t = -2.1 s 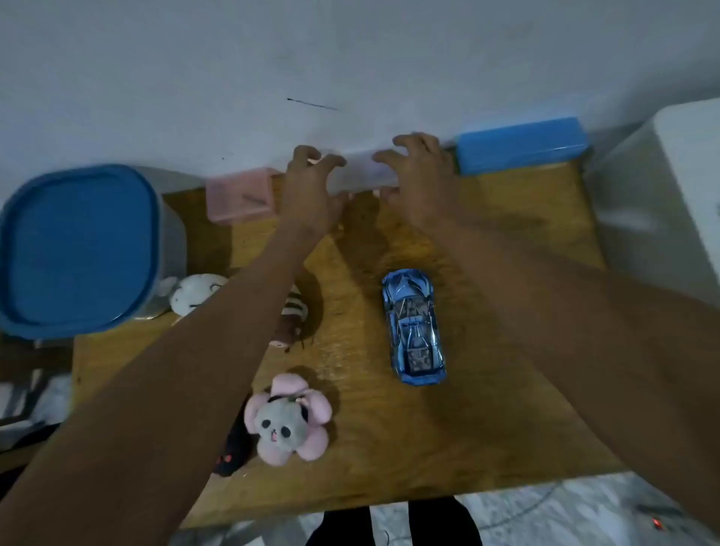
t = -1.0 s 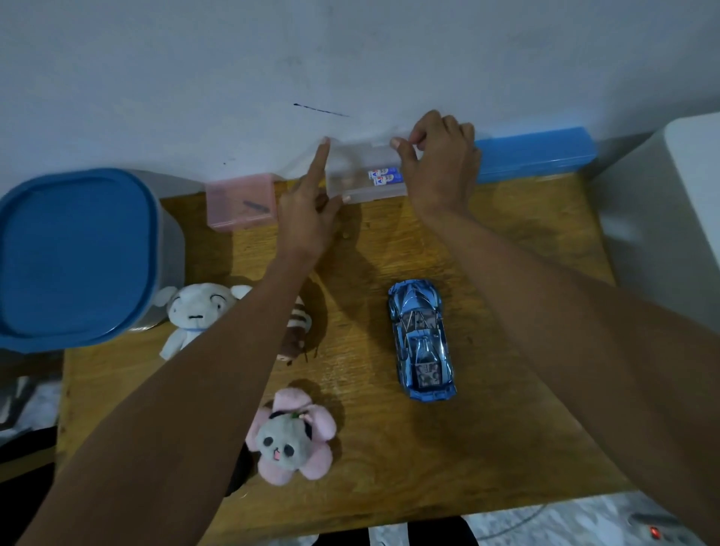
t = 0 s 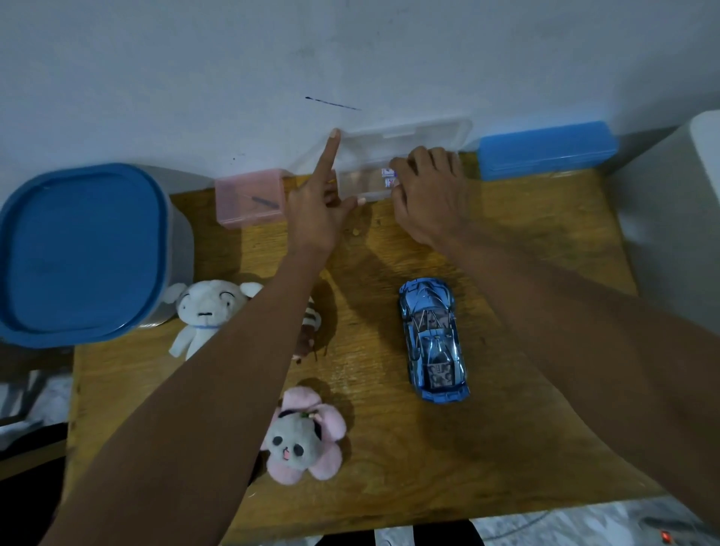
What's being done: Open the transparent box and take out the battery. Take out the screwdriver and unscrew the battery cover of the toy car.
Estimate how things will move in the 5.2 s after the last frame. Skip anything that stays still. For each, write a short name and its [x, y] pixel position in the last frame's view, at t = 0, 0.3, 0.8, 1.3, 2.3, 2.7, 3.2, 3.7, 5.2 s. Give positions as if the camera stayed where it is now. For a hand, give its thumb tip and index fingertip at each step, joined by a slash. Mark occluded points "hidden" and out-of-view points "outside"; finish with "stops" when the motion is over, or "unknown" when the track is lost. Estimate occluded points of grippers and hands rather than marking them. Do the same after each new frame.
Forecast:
transparent plastic box: [398, 161] [397, 160] [398, 161] [397, 165] [401, 173] [402, 171] [399, 176] stops
blue and white AA battery: [389, 173] [393, 180] [390, 182] [399, 179] [412, 218] [416, 212] stops
blue and white AA battery: [391, 182] [393, 188] [391, 188] [402, 186] [414, 224] [420, 222] stops
left hand: [359, 199]/[325, 132] [364, 195]/[324, 129] [362, 195]/[323, 133] [358, 196]/[323, 133] [361, 199]/[331, 139] [359, 201]/[332, 138] [353, 196]/[334, 148] [361, 188]/[343, 171] [230, 221]/[225, 190]
right hand: [399, 184]/[403, 167] [401, 185]/[407, 172] [397, 187]/[402, 172] [391, 180]/[402, 176] [407, 224]/[417, 211] [414, 197]/[427, 163] [448, 153]/[455, 145] [427, 179]/[437, 161] [275, 209]/[268, 189]

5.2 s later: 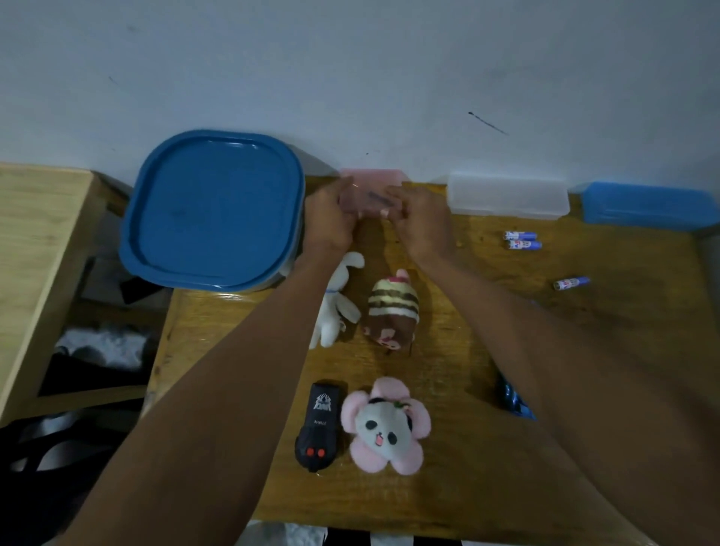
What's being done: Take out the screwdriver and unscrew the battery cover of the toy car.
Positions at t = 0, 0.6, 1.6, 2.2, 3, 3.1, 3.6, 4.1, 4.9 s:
blue toy car: [513, 394] [513, 394] [513, 394] [513, 394] [513, 394] [513, 394] [523, 362] [511, 324] [548, 276]
small black screwdriver: [378, 199] [378, 199] [404, 185] [396, 200] [440, 209] [472, 207] [613, 290] [655, 314] [719, 298]
left hand: [346, 208]/[346, 179] [343, 206]/[332, 144] [348, 197]/[332, 143] [344, 210]/[355, 183] [389, 219]/[385, 195] [425, 230]/[417, 205] [556, 348]/[546, 299] [539, 374]/[562, 310] [598, 312]/[602, 291]
right hand: [394, 205]/[390, 186] [399, 156]/[417, 156] [402, 185]/[403, 178] [403, 210]/[399, 197] [441, 212]/[438, 204] [474, 211]/[470, 204] [616, 309]/[611, 300] [661, 328]/[654, 316] outside/[718, 283]

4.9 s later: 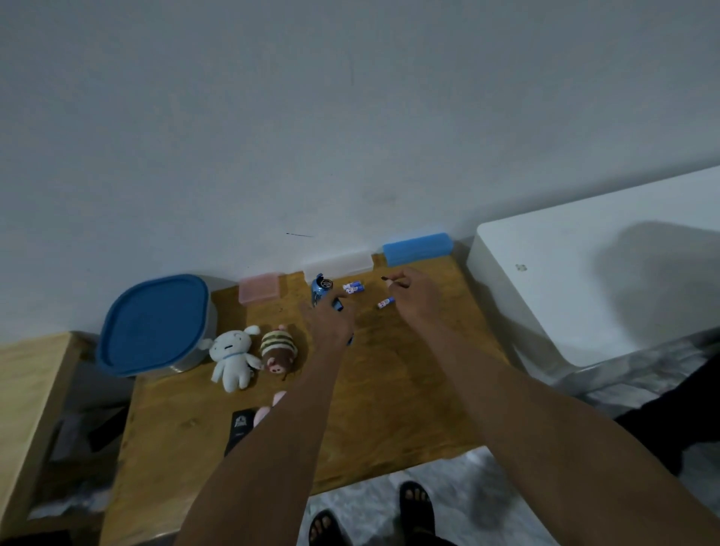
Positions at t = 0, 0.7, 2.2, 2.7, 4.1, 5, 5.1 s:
blue toy car: [327, 297] [354, 309] stops
small black screwdriver: [393, 281] [382, 278] [365, 268] [363, 263] [360, 267] [351, 260] [351, 261]
left hand: [352, 305]/[352, 295] [359, 308]/[348, 285] [361, 310]/[346, 285] [365, 307]/[348, 283] [366, 309]/[344, 288] stops
right hand: [393, 278]/[389, 275] [385, 273]/[392, 266] [372, 265]/[377, 260] [367, 260]/[370, 252] [369, 259]/[372, 245] [359, 258]/[360, 246] [358, 260]/[360, 248]

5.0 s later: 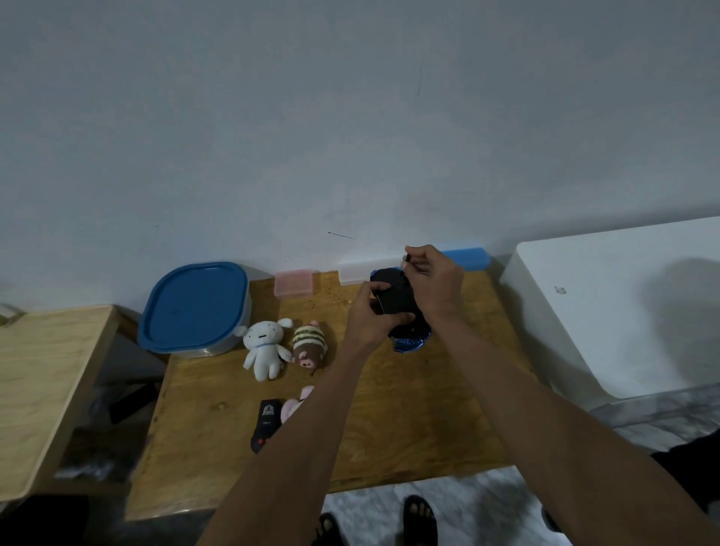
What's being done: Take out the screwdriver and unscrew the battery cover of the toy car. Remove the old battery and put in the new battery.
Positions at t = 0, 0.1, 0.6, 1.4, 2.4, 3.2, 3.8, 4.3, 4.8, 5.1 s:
blue toy car: [399, 308] [399, 309] [398, 306] [401, 309] [392, 306] [387, 329] [371, 324] [364, 325] stops
small black screwdriver: [406, 263] [406, 264] [408, 264] [413, 265] [429, 261] [428, 358] [426, 367] stops
black battery cover: [396, 301] [396, 302] [396, 298] [399, 301] [390, 300] [386, 324] [367, 318] [357, 319] [393, 304] [402, 358]
left hand: [414, 316]/[388, 289] [412, 318]/[387, 290] [409, 314]/[385, 287] [414, 318]/[390, 290] [399, 316]/[383, 288] [394, 341]/[380, 314] [379, 337]/[364, 308] [372, 338]/[359, 304] [370, 342]/[349, 297] [371, 350]/[353, 303]
right hand: [406, 263]/[409, 251] [405, 264]/[408, 253] [405, 262]/[411, 251] [410, 265]/[414, 252] [430, 266]/[435, 255] [432, 365]/[426, 358] [384, 294]/[385, 291] [370, 308]/[369, 301] [407, 294]/[407, 288] [411, 351]/[407, 347]

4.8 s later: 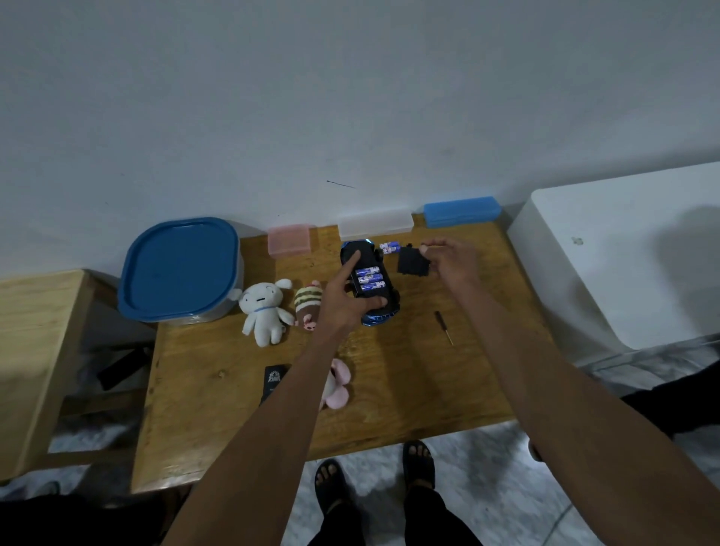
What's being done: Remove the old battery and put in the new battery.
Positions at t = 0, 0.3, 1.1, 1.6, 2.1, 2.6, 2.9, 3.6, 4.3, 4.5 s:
blue toy car: [370, 281] [372, 287] [380, 285] [387, 264] [383, 264] [384, 263] [388, 267] [387, 277] [395, 274] [399, 270]
black battery cover: [413, 261] [419, 319] [417, 335] stops
blue and white AA battery: [368, 271] [370, 277] [378, 275] [384, 254] [381, 256] [388, 245] [408, 231] hidden hidden hidden
blue and white AA battery: [370, 278] [372, 284] [380, 283] [386, 262] [383, 263] [385, 261] [386, 262] [393, 263] [401, 263] [413, 246]
blue and white AA battery: [372, 286] [374, 291] [382, 290] [389, 269] [385, 271] [387, 269] [390, 270] hidden hidden [401, 271]
left hand: [384, 303]/[357, 255] [383, 311]/[361, 261] [391, 310]/[366, 258] [402, 297]/[375, 234] [402, 296]/[372, 238] [396, 294]/[375, 234] [394, 299]/[371, 240] [401, 305]/[376, 242] [402, 306]/[384, 244] [404, 302]/[384, 238]
right hand: [422, 249]/[422, 242] [423, 310]/[419, 306] [416, 265]/[415, 264] [403, 242]/[400, 251] [390, 244]/[396, 254] [392, 240]/[398, 236] [405, 233]/[402, 227] [379, 264]/[384, 265] [388, 270]/[388, 264] [393, 250]/[395, 247]

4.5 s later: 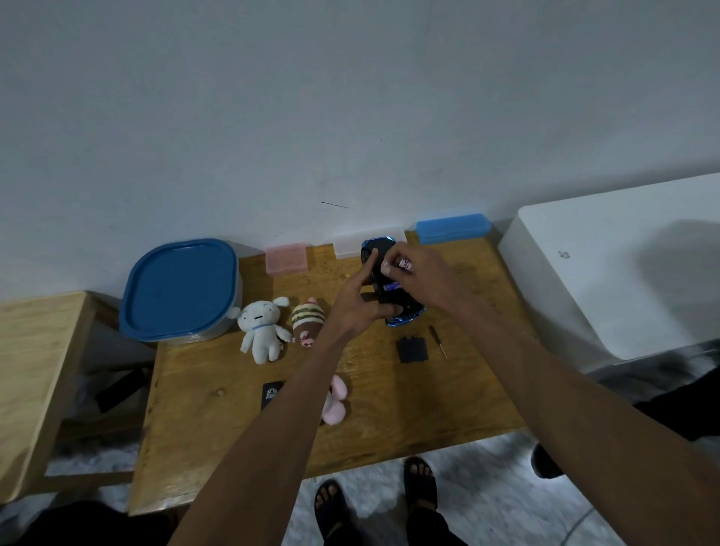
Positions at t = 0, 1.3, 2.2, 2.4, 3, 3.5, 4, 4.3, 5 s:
blue toy car: [390, 286] [383, 278] [385, 280] [384, 287] [377, 322] [369, 305] stops
blue and white AA battery: [403, 263] [420, 272] [428, 258] [427, 262] [427, 296] [446, 282] [482, 247] [484, 238] [486, 221]
left hand: [396, 317]/[376, 256] [393, 314]/[368, 252] [392, 313]/[367, 253] [388, 324]/[368, 261] [378, 350]/[363, 297] [383, 304]/[363, 275] [437, 243]/[427, 227] [437, 241]/[427, 220] [435, 243]/[422, 212]
right hand: [384, 268]/[386, 265] [395, 275]/[403, 281] [416, 250]/[406, 257] [414, 252]/[408, 260] [415, 285]/[410, 299] [434, 272]/[434, 273] [475, 240]/[482, 228] [473, 235]/[479, 220] [470, 211]/[484, 200]

